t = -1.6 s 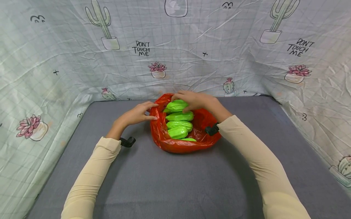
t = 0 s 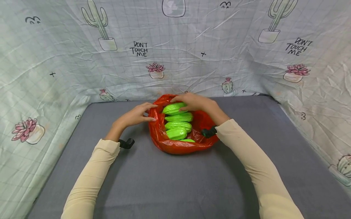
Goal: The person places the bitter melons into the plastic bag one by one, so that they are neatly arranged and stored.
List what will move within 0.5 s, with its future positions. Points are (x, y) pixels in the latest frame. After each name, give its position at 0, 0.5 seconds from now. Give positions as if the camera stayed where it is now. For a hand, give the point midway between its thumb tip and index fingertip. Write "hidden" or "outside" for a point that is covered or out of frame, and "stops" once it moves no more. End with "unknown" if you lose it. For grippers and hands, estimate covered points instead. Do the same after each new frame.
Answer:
right hand: (173, 107) (189, 104)

